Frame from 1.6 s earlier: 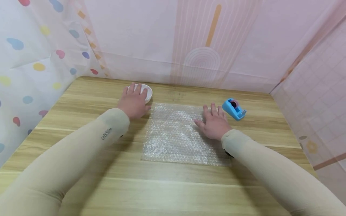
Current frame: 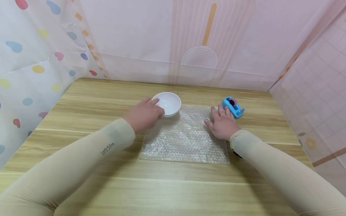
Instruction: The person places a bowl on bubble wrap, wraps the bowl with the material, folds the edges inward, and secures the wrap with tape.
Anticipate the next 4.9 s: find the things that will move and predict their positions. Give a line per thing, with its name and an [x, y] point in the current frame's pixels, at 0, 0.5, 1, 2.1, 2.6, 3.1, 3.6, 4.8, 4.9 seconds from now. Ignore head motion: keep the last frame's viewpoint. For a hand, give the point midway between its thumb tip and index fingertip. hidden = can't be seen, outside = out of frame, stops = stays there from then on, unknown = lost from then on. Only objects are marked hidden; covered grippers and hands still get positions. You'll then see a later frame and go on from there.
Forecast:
white bowl: hidden [185, 117] [192, 124] [185, 124] [185, 124] [185, 125] [186, 124] hidden hidden

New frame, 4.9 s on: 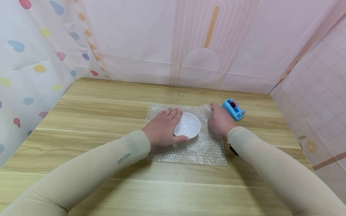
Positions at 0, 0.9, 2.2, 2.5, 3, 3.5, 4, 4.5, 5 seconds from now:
right hand: [202, 110] [191, 116] [176, 127] [176, 123] [173, 124] unknown

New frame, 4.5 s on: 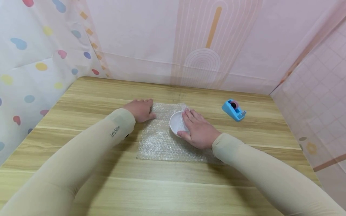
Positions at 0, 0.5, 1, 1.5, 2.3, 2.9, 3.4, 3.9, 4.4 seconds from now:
left hand: [147, 108] [147, 110] [149, 108] [150, 106] [154, 107] [158, 109] [162, 109] [169, 115] [174, 123]

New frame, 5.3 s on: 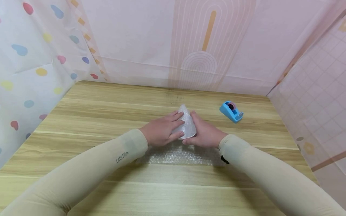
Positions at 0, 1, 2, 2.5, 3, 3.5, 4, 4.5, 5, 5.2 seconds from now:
clear bubble wrap sheet: [182, 136] [182, 136] [182, 135] [183, 135] [184, 134] [185, 133] [185, 132] stops
right hand: [176, 126] [179, 128] [180, 126] [182, 127] [191, 129] [196, 129] [201, 128] [202, 135] [205, 138] [205, 137]

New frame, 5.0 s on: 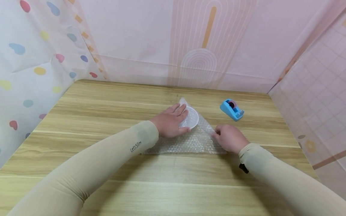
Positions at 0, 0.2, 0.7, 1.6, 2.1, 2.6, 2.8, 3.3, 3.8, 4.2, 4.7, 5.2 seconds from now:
right hand: [205, 136] [205, 136] [205, 134] [206, 128] [204, 122] [200, 117] [200, 115] [195, 114] [192, 116] [185, 125] [180, 124] [176, 123]

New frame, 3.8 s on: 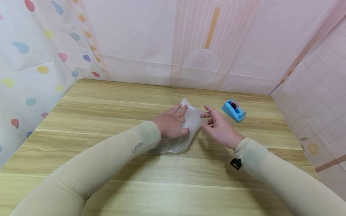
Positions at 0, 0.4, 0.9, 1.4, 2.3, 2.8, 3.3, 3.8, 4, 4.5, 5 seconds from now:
clear bubble wrap sheet: [182, 128] [181, 129] [181, 129] [181, 129] [181, 129] [180, 129] [179, 127] [174, 125] [174, 124] [172, 121] [172, 121]
left hand: [180, 122] [182, 123] [184, 121] [182, 119] [177, 112] [177, 112] [172, 109] [158, 119] [154, 119] [148, 116] [142, 122]
right hand: [194, 116] [187, 125] [182, 124] [178, 123] [174, 122] [171, 120] [169, 119] unknown

